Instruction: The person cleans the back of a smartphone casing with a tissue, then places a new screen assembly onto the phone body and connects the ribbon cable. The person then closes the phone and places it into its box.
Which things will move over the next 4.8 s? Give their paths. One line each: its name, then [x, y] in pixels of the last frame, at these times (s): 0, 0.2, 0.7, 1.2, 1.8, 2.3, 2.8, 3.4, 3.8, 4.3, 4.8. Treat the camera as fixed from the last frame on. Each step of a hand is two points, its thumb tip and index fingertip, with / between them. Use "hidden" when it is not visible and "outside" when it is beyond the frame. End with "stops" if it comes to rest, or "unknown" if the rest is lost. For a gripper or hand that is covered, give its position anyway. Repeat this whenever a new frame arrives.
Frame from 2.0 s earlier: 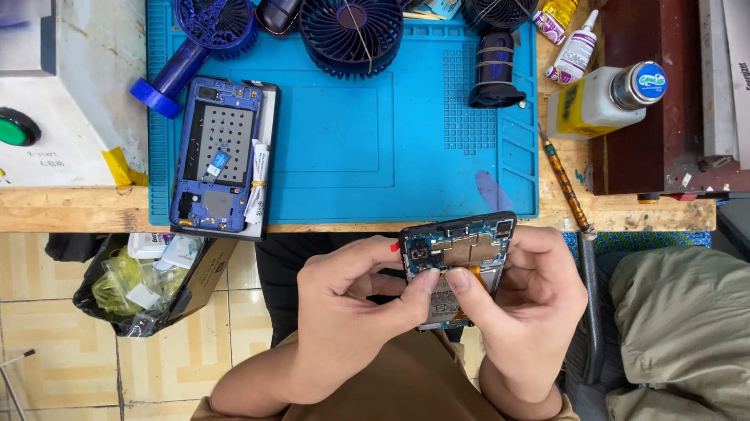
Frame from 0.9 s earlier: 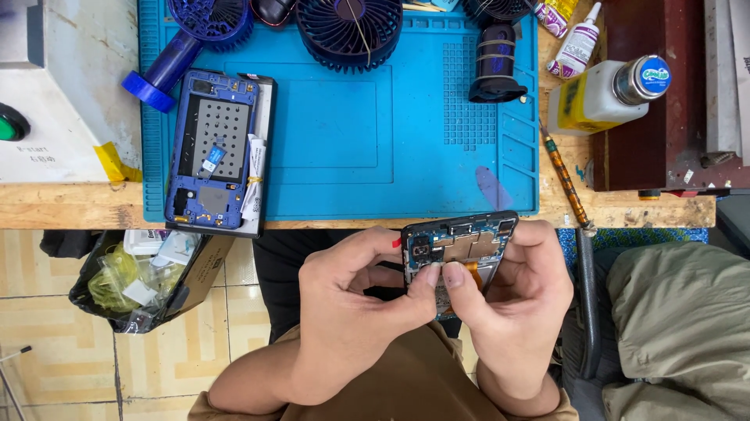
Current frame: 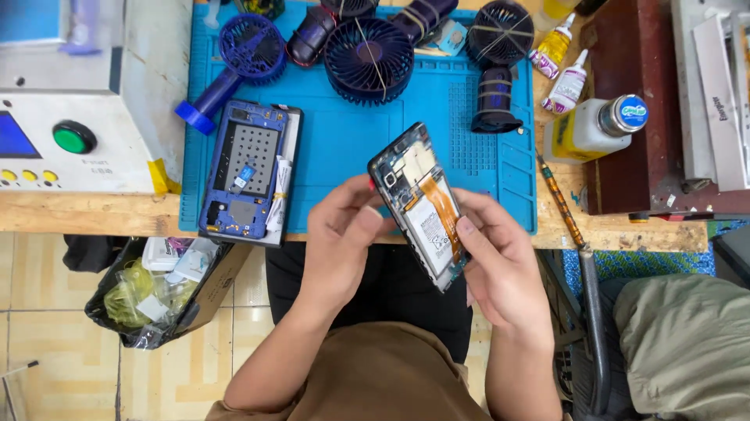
Samsung smartphone with exposed back: [422, 207] [430, 214] [423, 207] [418, 196] [417, 194] [418, 192] [418, 195] stops
left hand: [384, 217]/[391, 175] [387, 235]/[417, 147] [398, 171]/[409, 180] [406, 184]/[413, 184] [408, 185]/[417, 182] [409, 185]/[417, 183] [408, 185]/[417, 180] [412, 181]/[422, 173] [415, 181]/[422, 175] [415, 181]/[423, 173] [415, 181]/[426, 170]
right hand: [461, 224]/[452, 192] [452, 221]/[427, 197] [452, 215]/[432, 201] [445, 226]/[441, 212] [444, 224]/[439, 215] [446, 223]/[441, 213] [445, 223]/[441, 215] [448, 219]/[438, 220] [449, 220]/[440, 219] [449, 219]/[442, 216] [449, 218]/[446, 213]

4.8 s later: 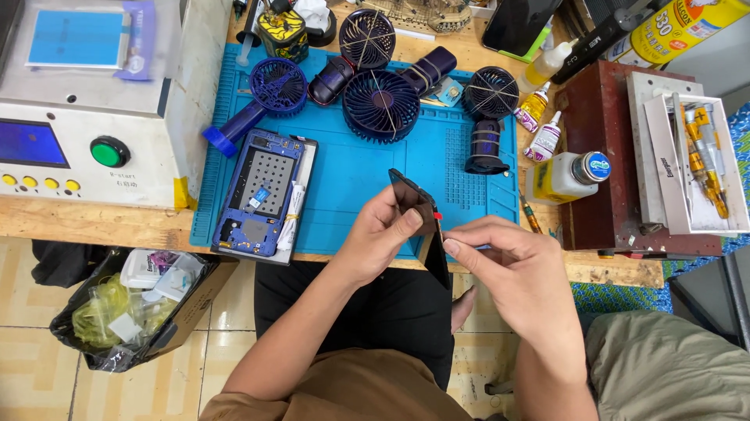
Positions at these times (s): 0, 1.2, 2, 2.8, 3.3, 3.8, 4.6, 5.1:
Samsung smartphone with exposed back: [425, 228] [425, 229] [423, 198] [422, 220] [422, 221] [420, 214] stops
left hand: [419, 213]/[427, 204] [419, 215]/[425, 205] [392, 169]/[419, 157] [355, 322]/[370, 321] unknown
right hand: [449, 247]/[446, 242] [449, 249]/[444, 246] [446, 228]/[446, 207] [439, 239]/[437, 223] [447, 237]/[453, 229] [365, 337]/[405, 357] [181, 367]/[185, 366] unknown

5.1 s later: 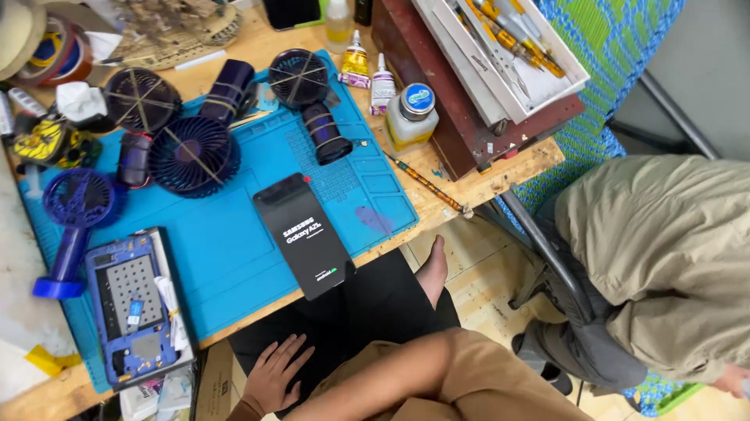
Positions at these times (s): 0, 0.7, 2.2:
orange and black patterned pen-shaped tool: [427, 184] [427, 184] [466, 191]

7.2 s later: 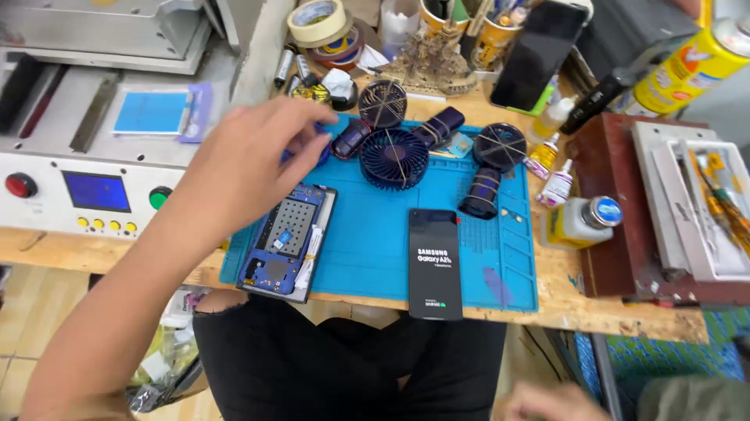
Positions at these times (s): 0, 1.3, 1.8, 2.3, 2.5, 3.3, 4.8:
black handheld fan wrapped in rubber bands: [492, 167] [388, 116] [381, 113] [375, 142] [380, 156] [392, 157] [383, 148]
left hand: [322, 142]/[332, 124] [346, 100]/[353, 56] [363, 122]/[354, 48] [368, 160]/[352, 101] [370, 166]/[363, 126] [376, 147]/[368, 127] [357, 127]/[366, 135]
right hand: outside [385, 146]/[380, 124] [380, 155]/[415, 78] [380, 189]/[382, 112] [372, 189]/[371, 105] [389, 195]/[363, 165] [398, 179]/[384, 110]

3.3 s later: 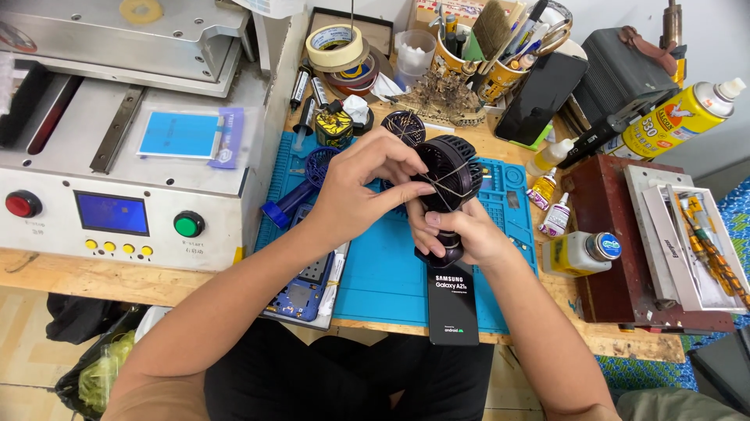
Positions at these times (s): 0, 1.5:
left hand: [429, 181]/[426, 163] [409, 160]/[415, 167]
right hand: [425, 222]/[398, 191] [433, 206]/[422, 140]

